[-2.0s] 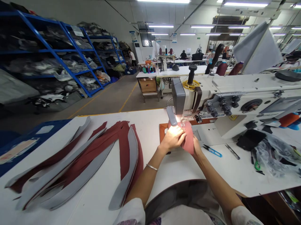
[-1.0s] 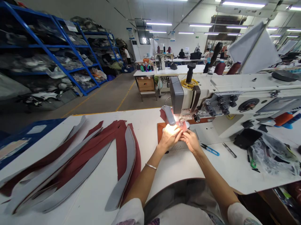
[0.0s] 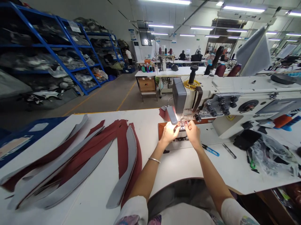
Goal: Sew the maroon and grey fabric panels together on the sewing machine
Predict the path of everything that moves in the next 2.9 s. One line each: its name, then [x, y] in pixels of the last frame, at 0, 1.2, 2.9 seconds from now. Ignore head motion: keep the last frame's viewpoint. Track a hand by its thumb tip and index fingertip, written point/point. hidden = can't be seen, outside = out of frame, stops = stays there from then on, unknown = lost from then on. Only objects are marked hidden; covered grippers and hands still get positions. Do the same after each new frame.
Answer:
maroon and grey fabric panel: [127, 157] [165, 154] [181, 161]
left hand: [179, 127]/[180, 127] [178, 177]/[179, 157] [183, 136]/[185, 131]
right hand: [186, 125]/[188, 129] [168, 145]/[170, 133] [185, 141]/[182, 131]

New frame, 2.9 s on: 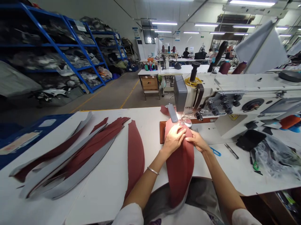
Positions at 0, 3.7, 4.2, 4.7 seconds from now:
maroon and grey fabric panel: [180, 159] [187, 143] [188, 138] [187, 132]
left hand: [184, 135]/[186, 129] [189, 138]/[188, 134] [189, 136]/[187, 133] [187, 134]/[186, 131]

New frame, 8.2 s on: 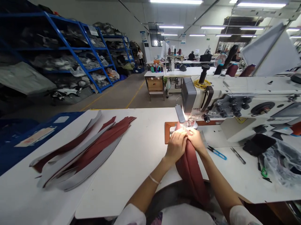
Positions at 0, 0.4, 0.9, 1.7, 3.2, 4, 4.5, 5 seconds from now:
maroon and grey fabric panel: [189, 164] [189, 160] [188, 158] [189, 156] [192, 147] [194, 139] [194, 135] [193, 128]
left hand: [185, 140]/[188, 136] [190, 136]/[193, 131] [190, 134]/[193, 129] [193, 137]/[195, 135] [194, 138]/[193, 135] [193, 135]/[193, 135] [191, 133]/[192, 134] [189, 133]/[191, 133]
right hand: [184, 134]/[184, 132] [191, 133]/[189, 129] [192, 133]/[189, 129] [193, 140]/[190, 132] [194, 140]/[190, 131] [193, 138]/[188, 131] [192, 135]/[188, 129] [190, 134]/[188, 131]

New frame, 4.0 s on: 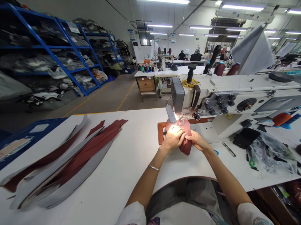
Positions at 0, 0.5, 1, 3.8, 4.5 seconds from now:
maroon and grey fabric panel: [185, 137] [185, 134] [184, 127] hidden hidden
maroon and grey fabric panel: [79, 157] [79, 157] [79, 157] [166, 161] [178, 164]
left hand: [185, 134]/[186, 134] [183, 132]/[184, 133] [182, 132]/[184, 132] [179, 164]/[180, 161] [183, 135]/[185, 129]

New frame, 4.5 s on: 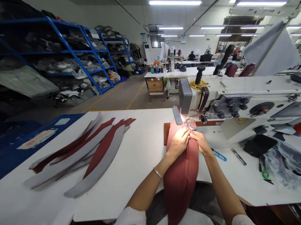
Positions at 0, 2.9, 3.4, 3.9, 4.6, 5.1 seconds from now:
maroon and grey fabric panel: [182, 167] [190, 146] [189, 134] [191, 132] [191, 128] [175, 116]
left hand: [189, 137]/[191, 132] [192, 137]/[191, 136] [191, 136]/[190, 138] [194, 138]/[190, 140] [189, 133]/[189, 132] [185, 130]/[187, 130]

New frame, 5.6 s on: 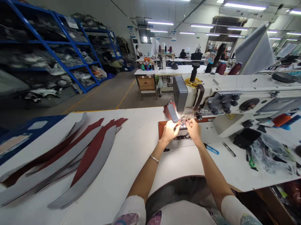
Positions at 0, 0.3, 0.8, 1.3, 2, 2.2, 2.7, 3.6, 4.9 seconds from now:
maroon and grey fabric panel: [96, 157] [96, 157] [124, 155] [176, 152] [180, 161] [181, 161] [181, 159] [183, 154] [180, 143]
left hand: [180, 126]/[181, 126] [164, 130]/[164, 126] [138, 155]/[136, 150] [188, 171]/[188, 165] [185, 134]/[186, 128] [184, 133]/[186, 128] [184, 132]/[186, 127] [187, 134]/[188, 131] [194, 138]/[187, 137]
right hand: [187, 123]/[188, 126] [189, 125]/[190, 126] [170, 151]/[169, 145] [180, 135]/[179, 130] [185, 134]/[185, 127] [185, 134]/[184, 127] [186, 134]/[184, 128] [192, 128]/[183, 129] unknown

